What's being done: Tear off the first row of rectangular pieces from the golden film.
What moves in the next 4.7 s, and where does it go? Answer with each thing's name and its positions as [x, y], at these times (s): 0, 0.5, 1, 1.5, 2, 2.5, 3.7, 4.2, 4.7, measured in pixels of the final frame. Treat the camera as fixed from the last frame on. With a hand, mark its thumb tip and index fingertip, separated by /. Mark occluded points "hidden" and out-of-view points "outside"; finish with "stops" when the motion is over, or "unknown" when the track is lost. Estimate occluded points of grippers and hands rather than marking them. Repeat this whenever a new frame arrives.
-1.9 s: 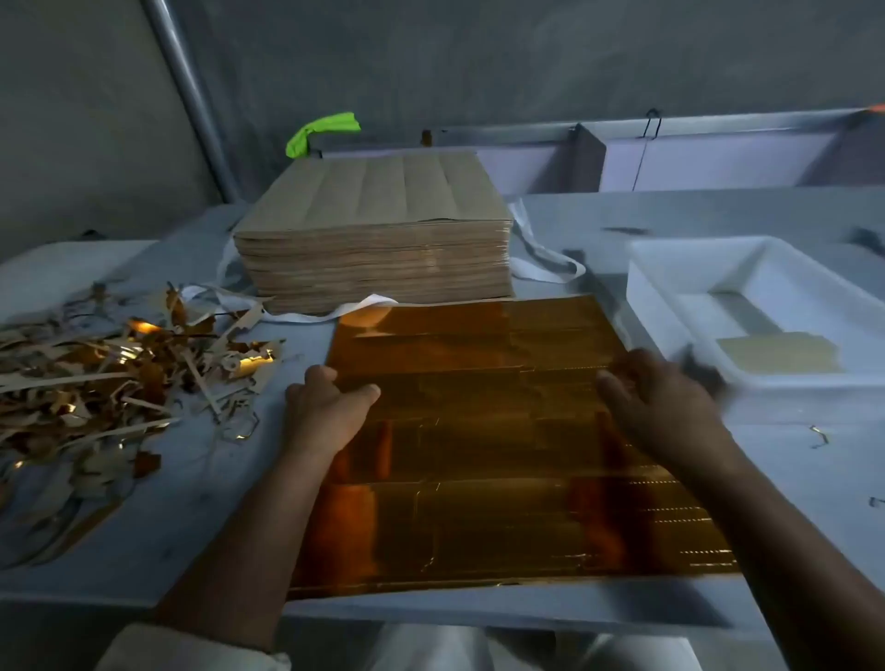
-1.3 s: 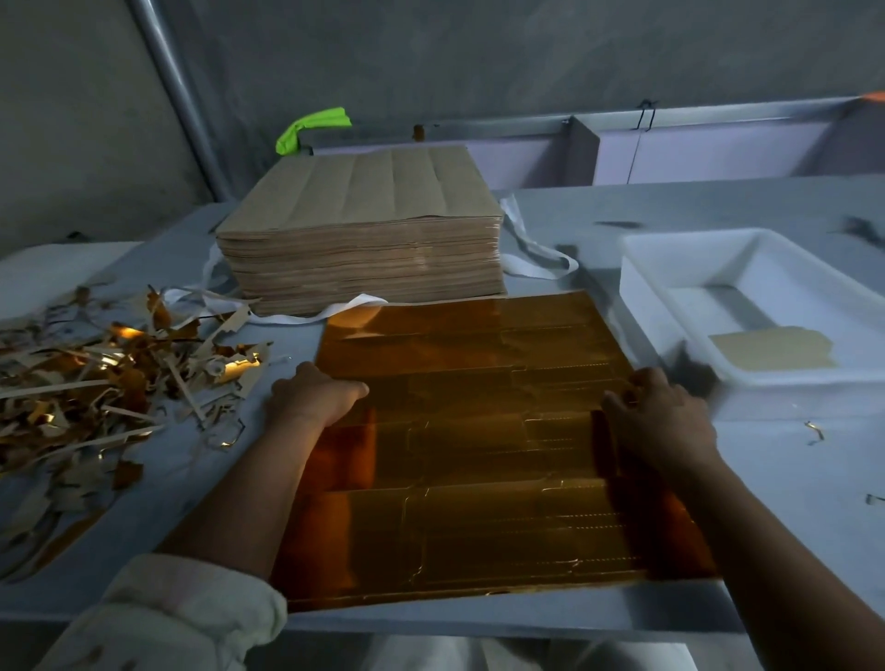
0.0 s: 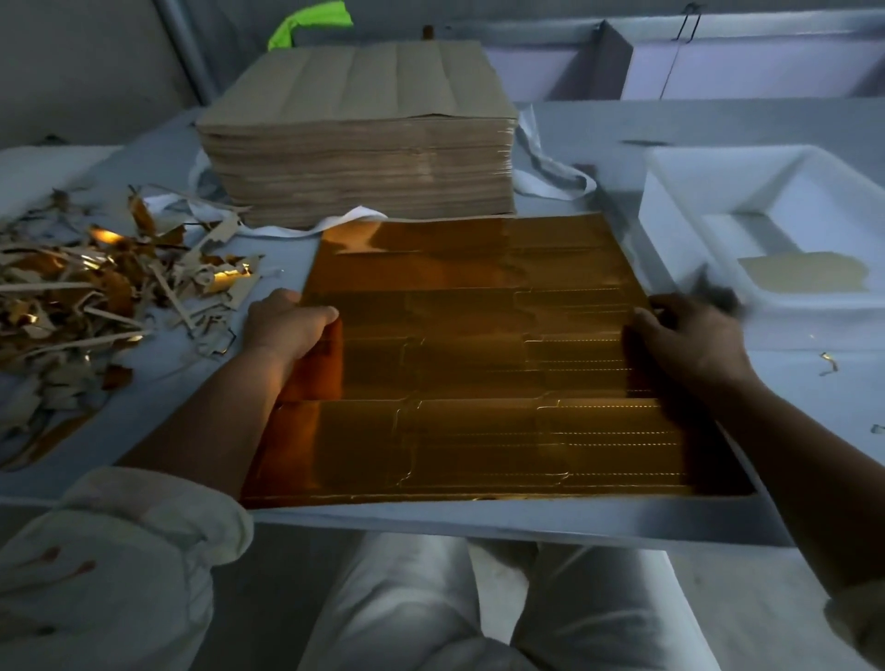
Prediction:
left hand: [337, 303]/[321, 310] [334, 305]/[315, 306] [335, 309]/[316, 314] [527, 333]/[511, 272] [575, 349]/[546, 294] [632, 325]/[646, 286] [639, 305]/[665, 294] [636, 302]/[664, 287] [580, 303]/[609, 252]
right hand: [633, 306]/[643, 303] [646, 303]/[642, 307] [652, 301]/[645, 301] [658, 301]/[645, 304] [667, 302]/[649, 305] [690, 322]/[673, 285] [689, 321]/[675, 285] [675, 299]/[664, 328] [659, 289]/[640, 318]

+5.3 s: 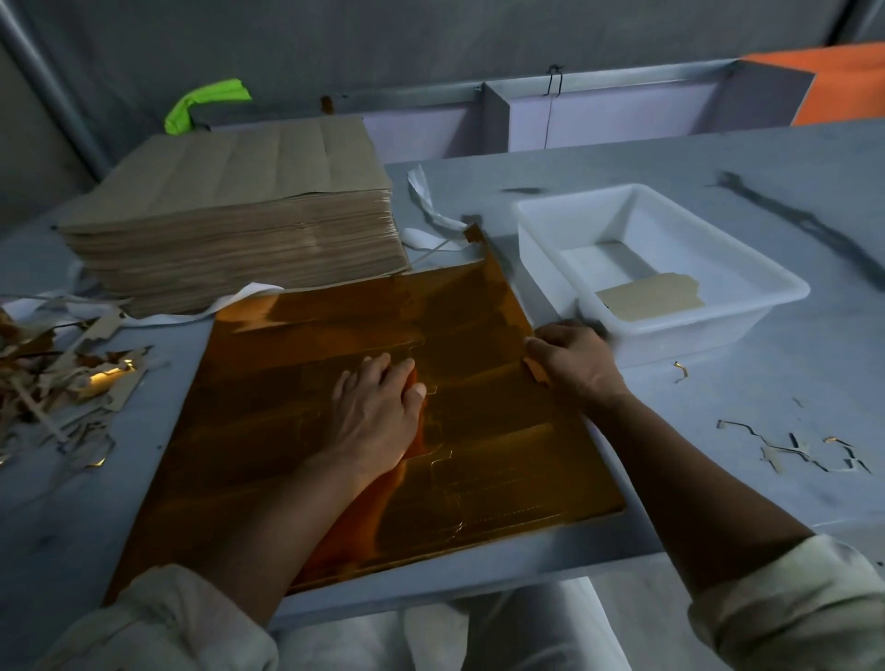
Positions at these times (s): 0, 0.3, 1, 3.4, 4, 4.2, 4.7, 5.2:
left hand: [416, 380]/[408, 350] [409, 375]/[403, 351] [412, 378]/[401, 351] [404, 361]/[388, 327] [410, 360]/[390, 328] [410, 355]/[390, 327] [442, 340]/[395, 298] [444, 346]/[394, 300]
right hand: [522, 333]/[529, 365] [515, 307]/[518, 339] [521, 300]/[502, 330] [524, 275]/[497, 305] [463, 287]/[464, 287] [469, 280]/[479, 302] [478, 290]/[488, 304] [483, 298]/[497, 306]

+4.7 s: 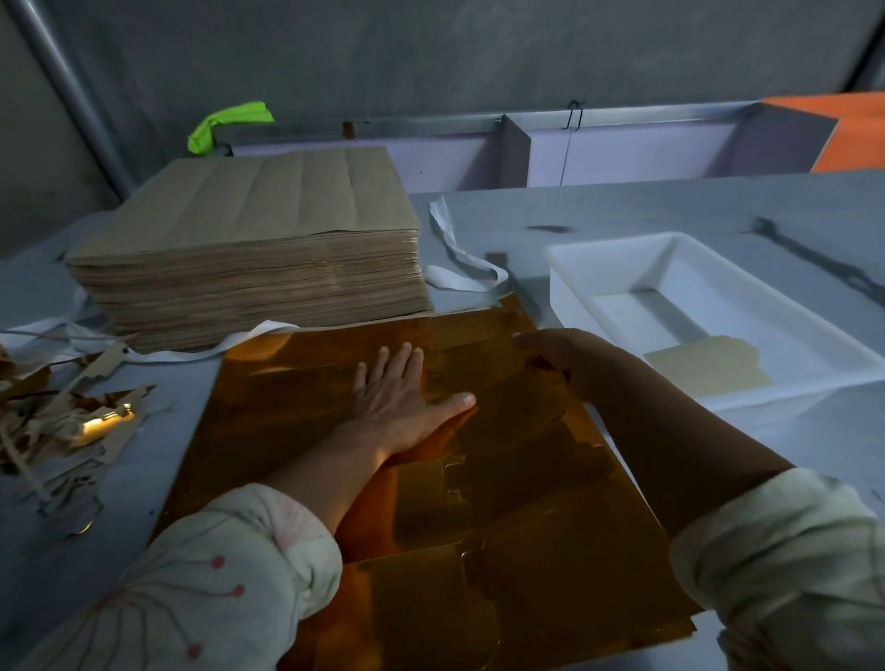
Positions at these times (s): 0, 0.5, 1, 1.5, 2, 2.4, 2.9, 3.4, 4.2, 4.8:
rectangular golden film piece: hidden [488, 358] [488, 358] [488, 358] [488, 358] [485, 357] [481, 356] [487, 344] [485, 344] [461, 350]
left hand: [470, 399]/[418, 345] [473, 406]/[416, 347] [474, 406]/[417, 347] [474, 406]/[417, 346] [471, 396]/[418, 346] [433, 352]/[432, 318] [425, 351]/[430, 332] [428, 346]/[433, 330] [461, 335]/[460, 349] [424, 331]/[426, 339]
right hand: [511, 345]/[521, 360] [515, 352]/[530, 362] [527, 352]/[530, 364] [538, 347]/[537, 358] [543, 341]/[542, 352] [539, 333]/[536, 347] [539, 337]/[535, 353] [542, 337]/[540, 355] [536, 337]/[537, 353] [529, 339]/[523, 350]

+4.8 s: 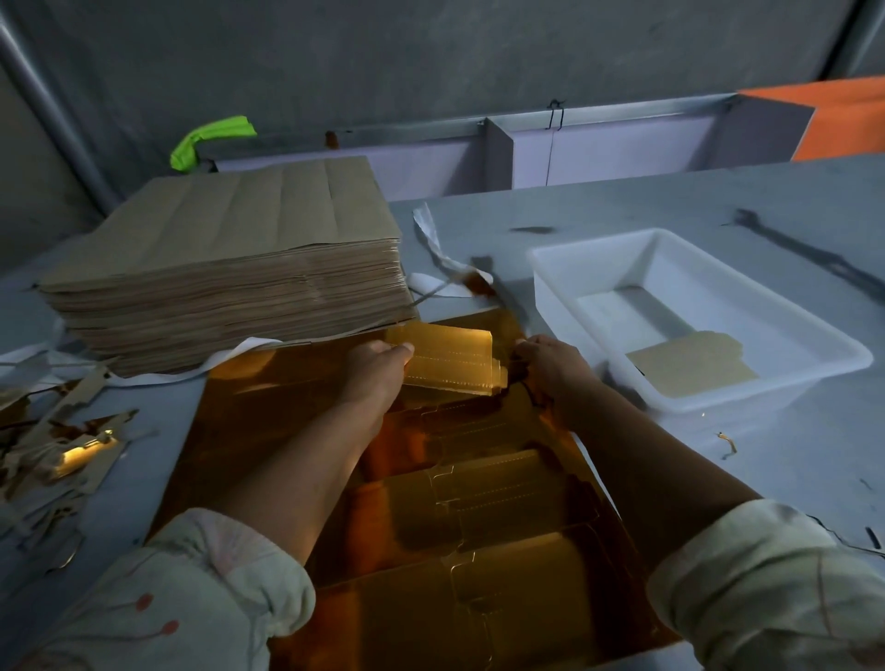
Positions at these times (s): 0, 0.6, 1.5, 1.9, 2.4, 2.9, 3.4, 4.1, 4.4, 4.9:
golden film sheet: [401, 487] [403, 489] [403, 486] [403, 484] [393, 486] [382, 488] stops
rectangular golden film piece: [445, 358] [369, 358] [331, 374] [330, 373] [330, 373] hidden hidden hidden hidden hidden
left hand: [408, 340]/[411, 349] [330, 344]/[333, 358] [300, 370]/[300, 386] [320, 373]/[278, 339] [474, 466]/[432, 387] [475, 466]/[433, 387] [477, 470]/[431, 387] [478, 466]/[434, 388] [460, 409]/[456, 349] [458, 395]/[477, 389]
right hand: [514, 343]/[509, 355] [518, 349]/[511, 358] [515, 350]/[511, 360] [515, 351]/[509, 359] [510, 355]/[508, 363] [517, 345]/[514, 367] [520, 377]/[526, 389] [520, 381]/[519, 391] [511, 365]/[510, 372] [571, 306]/[568, 292]

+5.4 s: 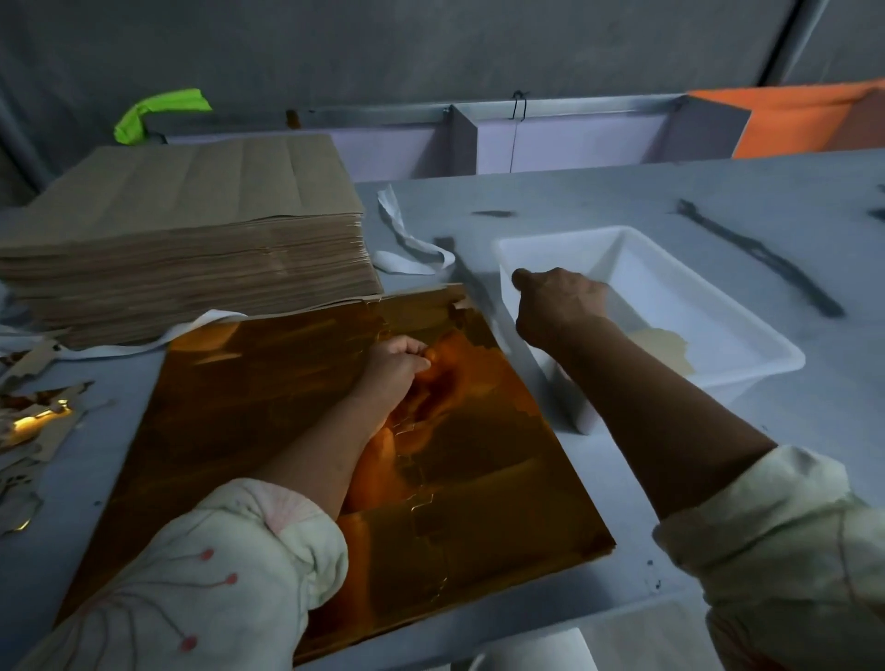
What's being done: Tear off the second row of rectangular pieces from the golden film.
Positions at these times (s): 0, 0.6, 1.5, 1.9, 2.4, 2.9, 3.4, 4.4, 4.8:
golden film sheet: [339, 445] [339, 445] [354, 449] [366, 453] stops
white plastic tub: [647, 329] [644, 352] stops
left hand: [426, 358]/[436, 356] [413, 352]/[425, 345] [420, 354]/[430, 344] [363, 388]/[360, 361] [381, 393]/[374, 362] [380, 392]/[373, 362] [380, 392]/[374, 363] [365, 378]/[367, 341] [376, 371]/[410, 351]
right hand: [533, 300]/[514, 277] [469, 270]/[509, 297] [438, 338]/[447, 338] [444, 338]/[448, 332] [453, 343]/[459, 339] [457, 341]/[472, 343] [462, 342]/[476, 336] [466, 342]/[480, 338] [461, 340]/[471, 343]

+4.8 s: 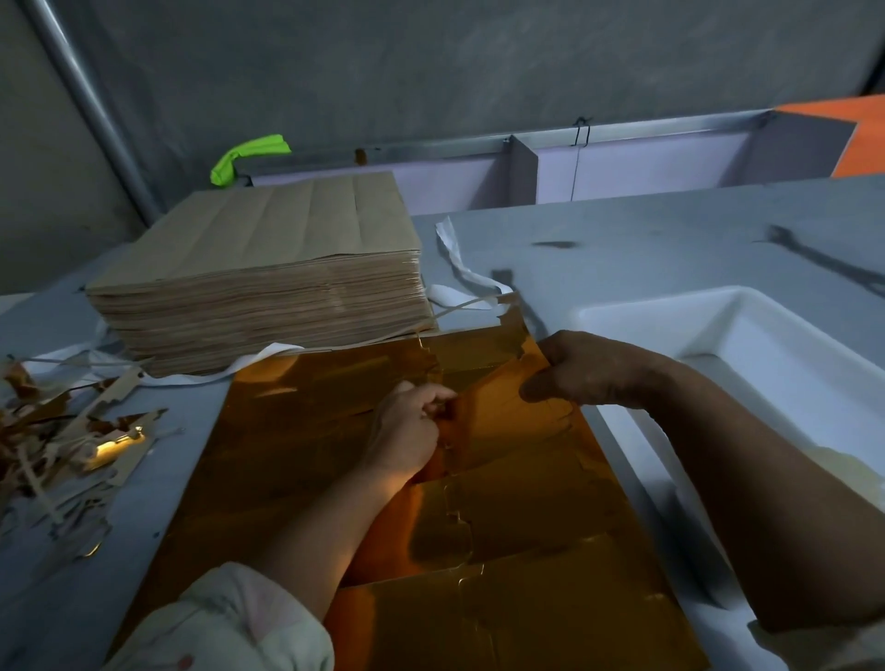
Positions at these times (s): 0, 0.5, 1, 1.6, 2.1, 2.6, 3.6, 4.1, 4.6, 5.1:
rectangular golden film piece: [509, 416] [506, 416] [507, 416] [508, 414] [503, 414] [501, 416] [498, 412] [487, 401] [472, 392] [470, 390]
left hand: [427, 414]/[463, 396] [428, 415]/[454, 407] [431, 410]/[453, 403] [430, 406]/[449, 401] [417, 397]/[442, 402] [431, 389]/[439, 389] [444, 404]/[449, 416] [429, 397]/[439, 414] [418, 399]/[423, 413] [423, 398]/[420, 413]
right hand: [518, 387]/[529, 390] [514, 388]/[527, 389] [517, 387]/[531, 392] [524, 389]/[543, 385] [521, 387]/[535, 386] [520, 389]/[532, 388] [511, 384]/[510, 384] [520, 342]/[517, 360] [527, 335]/[527, 359] [508, 300]/[499, 314]

